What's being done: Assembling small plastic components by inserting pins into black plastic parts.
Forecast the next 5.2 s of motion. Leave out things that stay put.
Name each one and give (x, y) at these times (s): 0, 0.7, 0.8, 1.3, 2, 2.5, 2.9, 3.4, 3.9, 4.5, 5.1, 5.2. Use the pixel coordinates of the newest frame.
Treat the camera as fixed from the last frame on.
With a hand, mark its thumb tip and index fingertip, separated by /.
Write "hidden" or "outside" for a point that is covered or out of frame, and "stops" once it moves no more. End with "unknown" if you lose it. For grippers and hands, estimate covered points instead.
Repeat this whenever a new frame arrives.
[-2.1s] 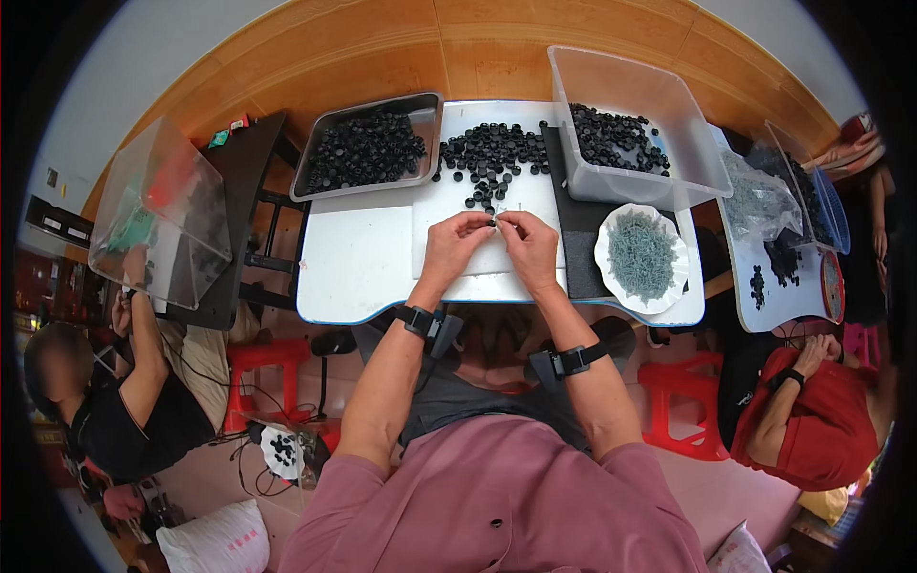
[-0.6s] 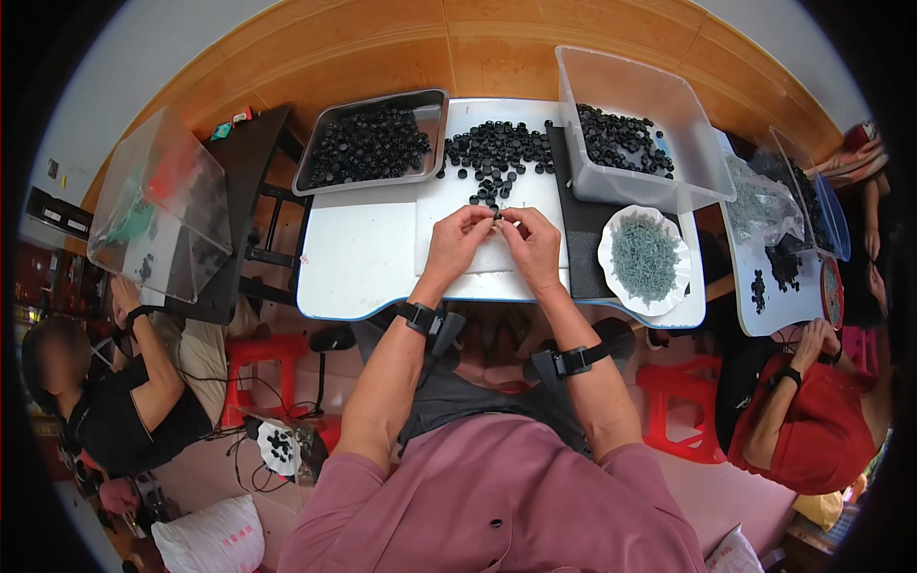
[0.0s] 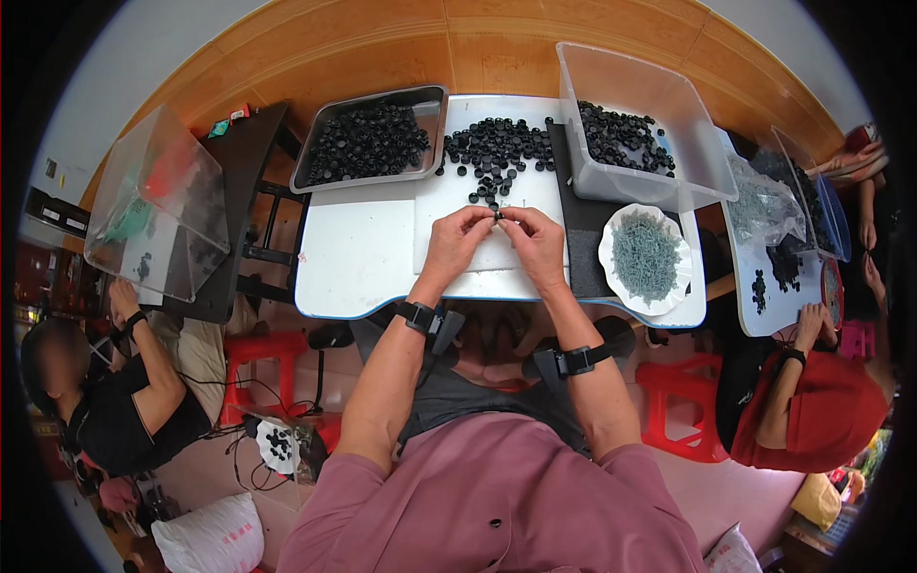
small black plastic cap: hidden hidden hidden (471, 198) (490, 218) stops
left hand: (490, 221)/(492, 216) (491, 223)/(492, 219) (491, 225)/(492, 219) (476, 209)/(466, 193) (493, 226)/(486, 210) (495, 226)/(489, 211) (495, 226)/(491, 209) (495, 226)/(489, 211) stops

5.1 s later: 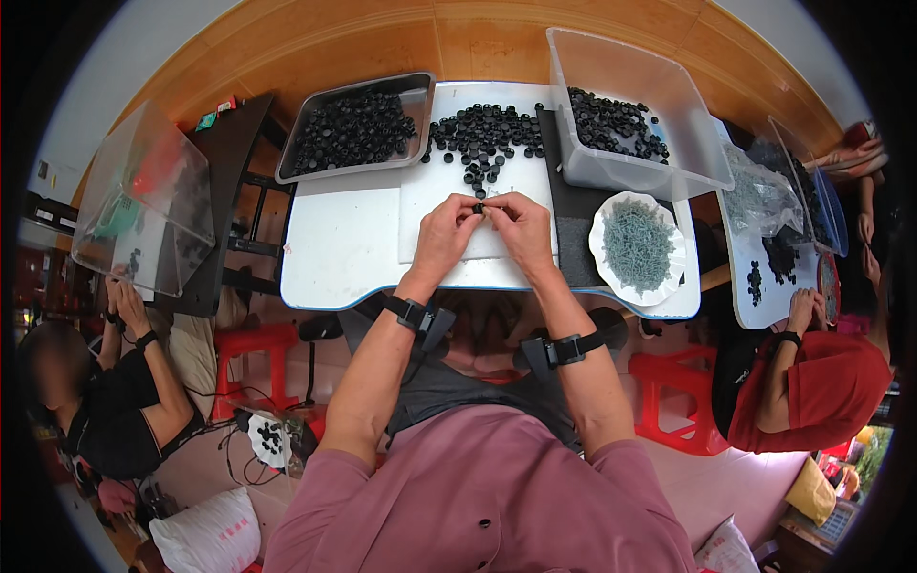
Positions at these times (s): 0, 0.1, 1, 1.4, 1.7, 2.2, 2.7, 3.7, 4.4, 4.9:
left hand: (479, 216)/(473, 203) (479, 216)/(473, 203) (479, 215)/(475, 201) (476, 216)/(477, 207) (474, 214)/(475, 204) (479, 214)/(478, 203) (415, 134)/(404, 118) (473, 189)/(464, 172) (474, 187)/(469, 174) (597, 135)/(555, 116)
right hand: (488, 210)/(486, 203) (488, 210)/(485, 204) (488, 213)/(485, 206) (491, 218)/(483, 209) (501, 210)/(493, 202) (503, 207)/(496, 201) (498, 203)/(492, 198) (501, 207)/(497, 201) (666, 137)/(669, 120) (651, 149)/(643, 135)

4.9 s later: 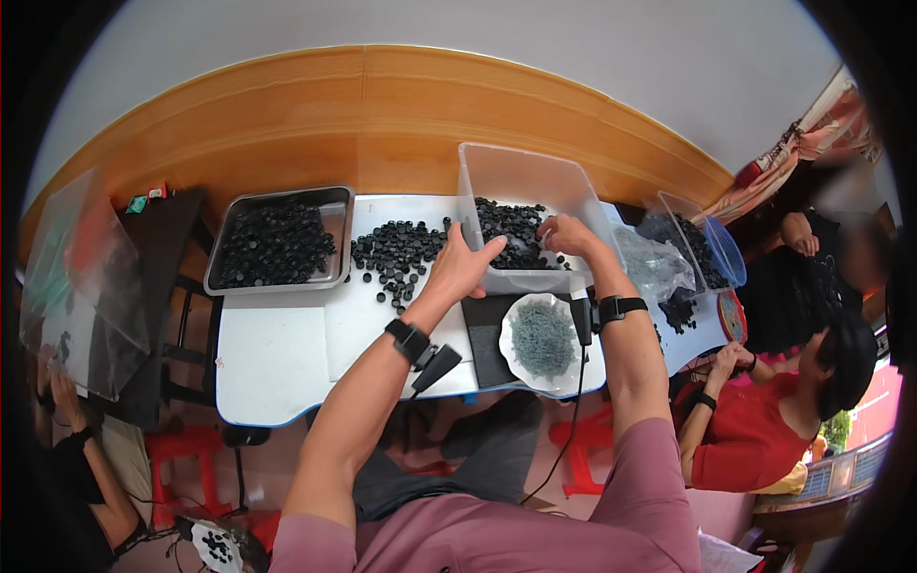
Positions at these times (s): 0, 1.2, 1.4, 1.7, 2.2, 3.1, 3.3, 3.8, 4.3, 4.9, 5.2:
handful of black plastic caps: hidden hidden hidden hidden (495, 258) (526, 203) (465, 224) (421, 262) (423, 257) (412, 288) hidden
left hand: (500, 249)/(460, 230) (489, 308)/(463, 256) (494, 304)/(468, 252) (495, 289)/(468, 245) (483, 268)/(461, 236) (405, 301)/(394, 277) (416, 320)/(406, 301) (445, 330)/(426, 295) (442, 338)/(428, 304) (422, 329)/(414, 307) (413, 325)/(409, 309)
right hand: (546, 245)/(538, 232) (557, 269)/(563, 244) (540, 281)/(554, 251) (495, 275)/(506, 257) (474, 257)/(470, 242) (505, 209)/(509, 192) (447, 236)/(450, 217) (408, 273)/(409, 260) (423, 269)/(419, 259) (405, 276)/(402, 249) (457, 290)/(449, 288)

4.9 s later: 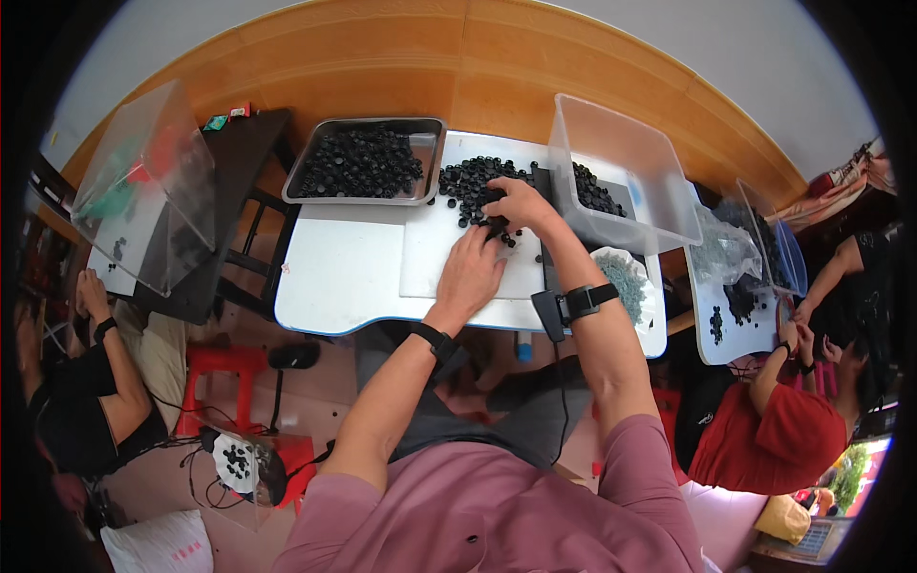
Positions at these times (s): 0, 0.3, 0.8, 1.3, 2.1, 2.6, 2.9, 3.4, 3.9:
small black plastic cap: (539, 259) (539, 259) (530, 251) (493, 247) (475, 241) (483, 251) stops
left hand: (502, 262)/(497, 239) (493, 257)/(492, 240) (473, 248)/(476, 230) (493, 257)/(492, 242) (476, 245)/(473, 235) (482, 255)/(481, 243) stops
right hand: (492, 210)/(491, 186) (541, 231)/(533, 228) (539, 252)/(536, 247) (495, 252)/(494, 243) (499, 255)/(501, 252) (498, 256)/(499, 249) (496, 258)/(497, 252) stops

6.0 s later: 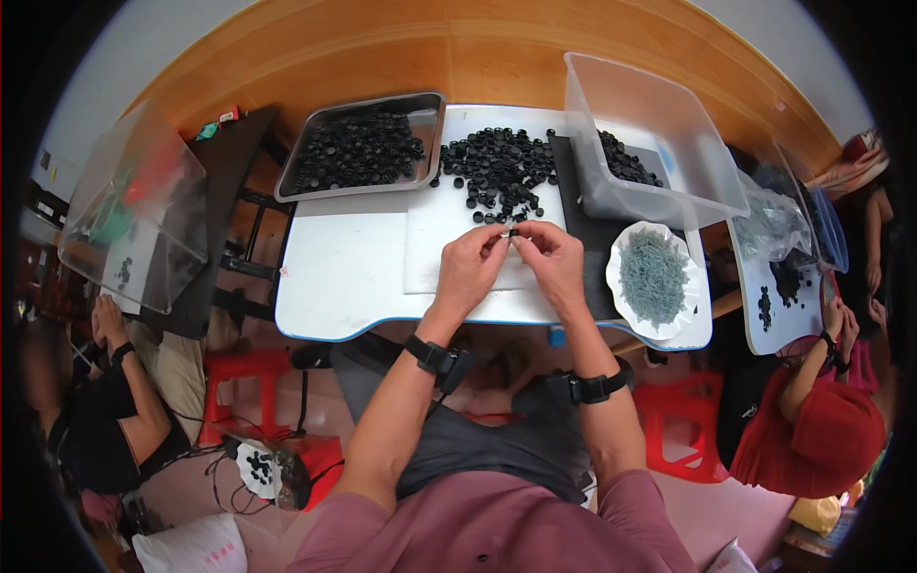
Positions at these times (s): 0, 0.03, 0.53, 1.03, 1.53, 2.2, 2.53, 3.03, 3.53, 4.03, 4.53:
small black plastic cap: hidden hidden (476, 216) (491, 234) (497, 235) (496, 238) (495, 238) (495, 239) (493, 241) (490, 238) (485, 238)
left hand: (502, 239)/(501, 226) (502, 238)/(499, 223) (478, 226)/(477, 204) (493, 243)/(489, 225) (497, 246)/(492, 226) (498, 248)/(492, 229) stops
right hand: (516, 240)/(517, 227) (517, 238)/(518, 226) (519, 232)/(521, 222) (509, 240)/(510, 227) (508, 244)/(507, 230) (510, 239)/(505, 228) (505, 237)/(501, 233) (503, 241)/(501, 237) (503, 243)/(499, 238) stops

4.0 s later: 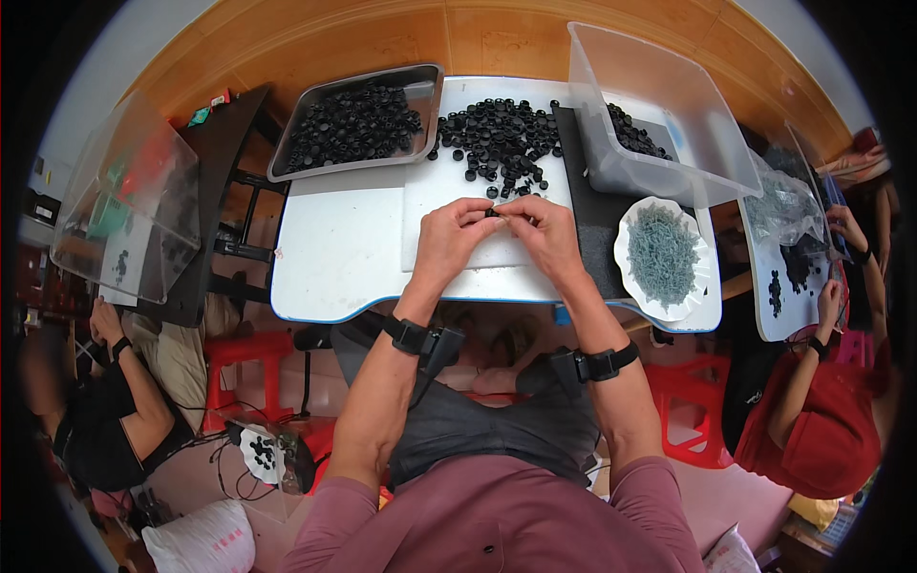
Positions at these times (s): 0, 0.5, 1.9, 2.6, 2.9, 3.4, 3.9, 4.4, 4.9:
small black plastic cap: hidden hidden hidden hidden hidden (499, 168) (505, 199) (503, 206) (479, 191)
left hand: (497, 221)/(488, 207) (493, 221)/(491, 209) (482, 194)/(482, 176) (482, 183)/(477, 170) (516, 176)/(503, 164) (497, 173)/(489, 162) (501, 206)/(500, 199) (496, 206)/(498, 201) (473, 190)/(477, 181)
right hand: (507, 220)/(499, 211) (511, 218)/(497, 206) (535, 198)/(531, 188) (541, 197)/(537, 188) (541, 198)/(537, 189) (533, 199)/(528, 190) (507, 216)/(510, 195) (507, 217)/(508, 199) (517, 214)/(523, 197)

